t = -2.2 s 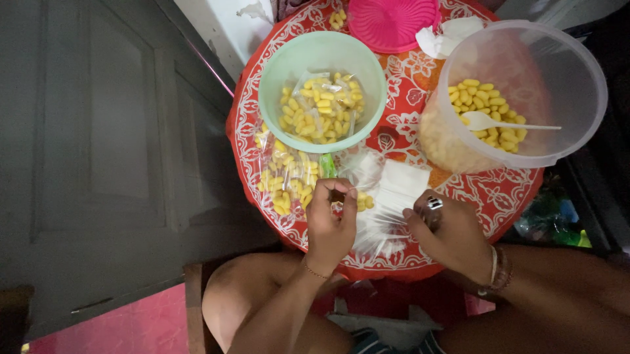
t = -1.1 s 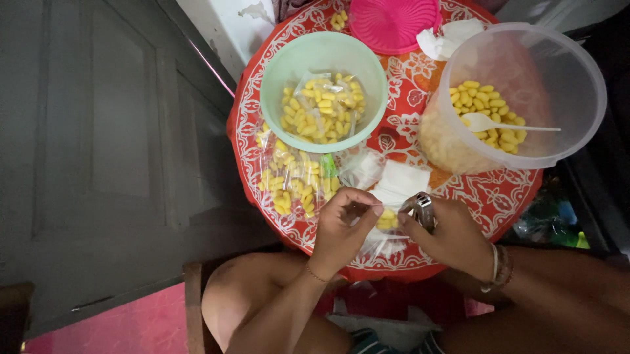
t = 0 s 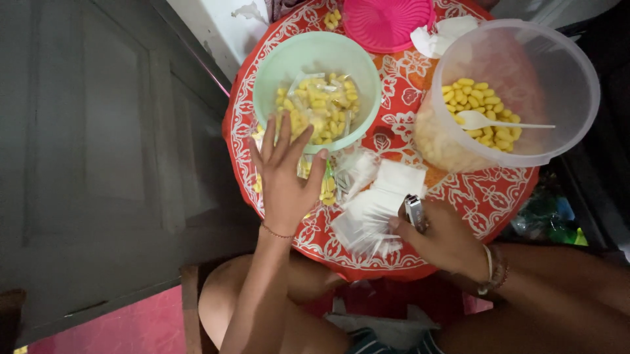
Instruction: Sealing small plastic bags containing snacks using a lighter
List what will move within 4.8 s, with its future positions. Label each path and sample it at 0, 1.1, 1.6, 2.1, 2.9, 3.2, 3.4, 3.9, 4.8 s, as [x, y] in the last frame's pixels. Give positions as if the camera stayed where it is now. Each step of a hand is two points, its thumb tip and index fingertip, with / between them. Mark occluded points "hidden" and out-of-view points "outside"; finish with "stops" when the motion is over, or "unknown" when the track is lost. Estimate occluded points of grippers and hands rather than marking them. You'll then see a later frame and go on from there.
small metal stapler: [414, 211] [381, 203] [385, 193] [395, 199] [376, 207] [349, 194] [346, 198] [346, 191] [352, 197]
left hand: [325, 151]/[312, 129] [388, 216]/[381, 200] [370, 205]/[373, 179] [370, 225]/[380, 198] [383, 212]/[361, 224] [359, 194]/[336, 208] [365, 201]/[333, 210] [360, 193]/[338, 212] [355, 205]/[341, 214]
right hand: [399, 222]/[407, 227] [387, 230]/[380, 206] [400, 213]/[393, 192] [417, 192]/[412, 189] [412, 198]/[388, 210] [383, 233]/[377, 219] [378, 224]/[374, 209] [359, 195]/[358, 193] [390, 199]/[380, 194]

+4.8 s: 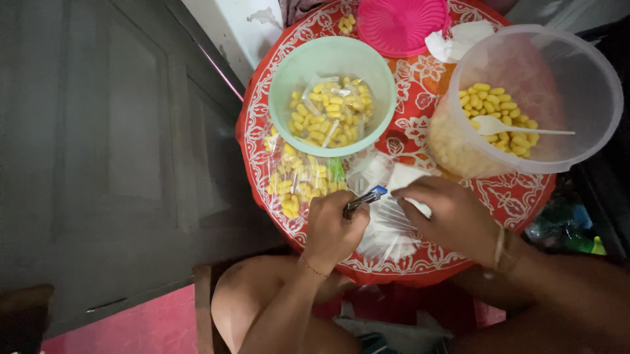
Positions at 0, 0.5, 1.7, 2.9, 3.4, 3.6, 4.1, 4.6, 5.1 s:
small metal stapler: [364, 200] [389, 205] [407, 206] [400, 200] [401, 200] [401, 200] [401, 202] [404, 204] [408, 206]
strip of staples: [396, 197] [403, 235] [402, 214] [400, 209] [400, 209] [399, 209] [399, 212] hidden hidden
left hand: [368, 208]/[353, 217] [380, 229]/[374, 209] [396, 240]/[404, 202] [389, 231]/[397, 202] [389, 232]/[398, 204] [389, 232]/[399, 204] [391, 233]/[398, 206] [392, 236]/[399, 209] [396, 239]/[403, 210]
right hand: [403, 203]/[393, 197] [403, 243]/[410, 240] [407, 218]/[412, 214] [407, 216]/[402, 212] [407, 216]/[401, 211] [407, 216]/[401, 211] [408, 218]/[402, 215] [411, 216]/[409, 210] [410, 218]/[413, 215]

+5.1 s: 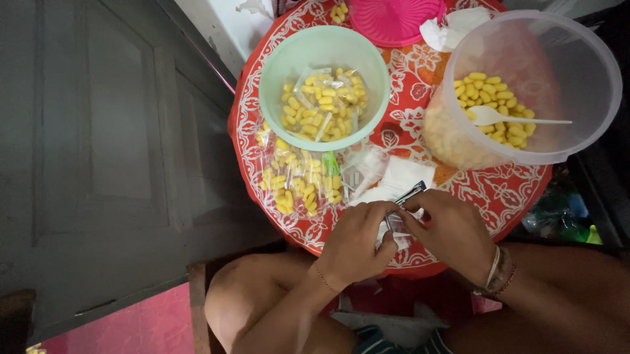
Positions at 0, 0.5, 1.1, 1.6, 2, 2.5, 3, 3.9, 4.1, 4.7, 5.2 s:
small metal stapler: [403, 201] [402, 201] [400, 202] [397, 204] [395, 207] [396, 209] [396, 212] [395, 210] [395, 210] [387, 222] [387, 223]
left hand: [391, 234]/[398, 205] [388, 235]/[396, 205] [390, 236]/[397, 206] [386, 234]/[393, 206] [384, 235]/[389, 210] [384, 236]/[387, 213] [386, 239]/[390, 216] [384, 236]/[387, 213] [385, 237]/[388, 213] [385, 241]/[386, 222] [383, 243]/[384, 224]
right hand: [405, 213]/[408, 210] [405, 211]/[407, 208] [406, 209]/[413, 202] [411, 204]/[416, 199] [408, 205]/[411, 195] [407, 218]/[405, 196] [410, 215]/[408, 204] [412, 214]/[404, 201] [410, 215]/[406, 201] [406, 222]/[405, 220] [406, 227]/[402, 221]

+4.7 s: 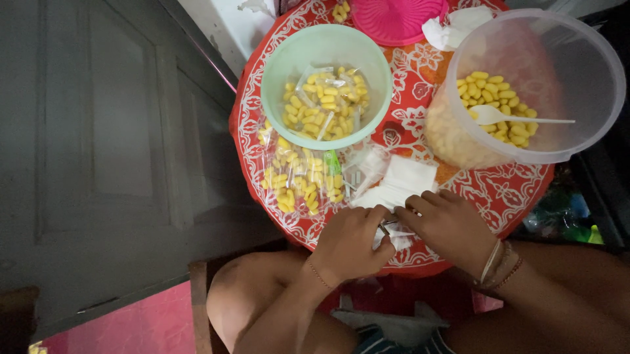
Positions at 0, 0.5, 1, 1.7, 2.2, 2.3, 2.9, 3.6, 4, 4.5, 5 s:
small metal stapler: [389, 220] [389, 222] [389, 222] [391, 217] [392, 218] [392, 218] [386, 225] [392, 223] [392, 208] [392, 206] [408, 194]
left hand: [387, 239]/[388, 220] [384, 242]/[385, 222] [386, 241]/[386, 222] [384, 240]/[386, 220] [385, 241]/[382, 217] [385, 240]/[381, 217] [387, 232]/[381, 223] [385, 233]/[384, 219] [373, 214]/[372, 200] [379, 207]/[375, 186] [365, 192]/[356, 176]
right hand: [407, 220]/[406, 218] [408, 225]/[404, 219] [409, 223]/[405, 221] [431, 222]/[405, 210] [416, 225]/[404, 213] [412, 224]/[401, 213] [403, 234]/[394, 222] [408, 230]/[405, 221] [414, 216]/[410, 206] [401, 237]/[398, 200] [405, 217]/[407, 187]

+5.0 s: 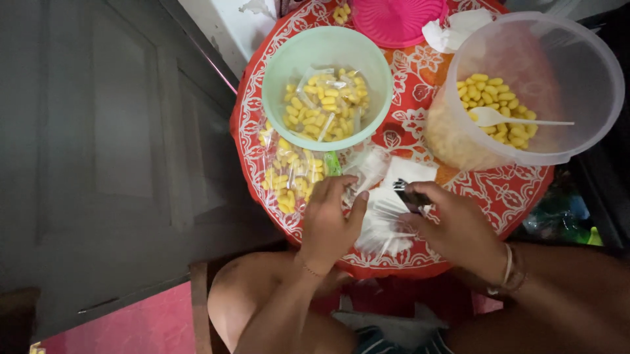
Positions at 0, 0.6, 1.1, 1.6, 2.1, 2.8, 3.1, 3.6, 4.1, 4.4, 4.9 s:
small metal stapler: [408, 196] [422, 179] [421, 181] [419, 180] [419, 183] [415, 188] [414, 191] [424, 201] [419, 214] [418, 211] [427, 202]
small clear bag of yellow snacks: [286, 201] [286, 201] [280, 194] [274, 188] [267, 183] [275, 184] [274, 183] [362, 207] [374, 219] [375, 214] [384, 217]
left hand: [365, 193]/[356, 178] [347, 196]/[341, 184] [326, 185]/[315, 172] [313, 185]/[305, 168] [270, 195]/[255, 169] [287, 197]/[272, 188] [281, 186]/[273, 182] [373, 212]/[368, 197] [386, 216]/[381, 214] [391, 215]/[382, 205] [379, 205]/[380, 195]
right hand: [405, 219]/[407, 189] [416, 206]/[419, 179] [413, 206]/[419, 177] [413, 205]/[416, 179] [412, 207]/[417, 184] [409, 212]/[415, 190] [408, 213]/[412, 194] [406, 218]/[406, 215] [392, 226]/[387, 217] [387, 217]/[395, 223] [396, 215]/[397, 207]

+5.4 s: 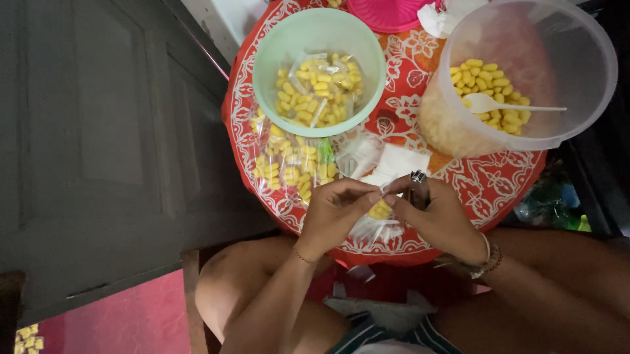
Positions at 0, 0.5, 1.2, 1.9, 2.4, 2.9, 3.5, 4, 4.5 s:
small metal stapler: [419, 189] [421, 190] [429, 183] [430, 190] [430, 186] [435, 183] [434, 195] [429, 193] [409, 168]
small clear bag of yellow snacks: [380, 207] [378, 206] [383, 202] [383, 189] [379, 194] [380, 193] [382, 183] [381, 181] [383, 148]
left hand: [377, 197]/[377, 189] [376, 196]/[368, 184] [376, 191]/[374, 183] [372, 186]/[372, 182] [369, 189]/[360, 182] [365, 184]/[367, 181] [363, 184]/[372, 184] [364, 180]/[370, 178] [365, 155]/[374, 155]
right hand: [391, 199]/[389, 190] [392, 200]/[389, 195] [394, 189]/[404, 179] [398, 191]/[397, 179] [400, 189]/[403, 181] [398, 188]/[398, 179] [401, 184]/[399, 177] [400, 184]/[398, 175] [402, 167]/[394, 155]

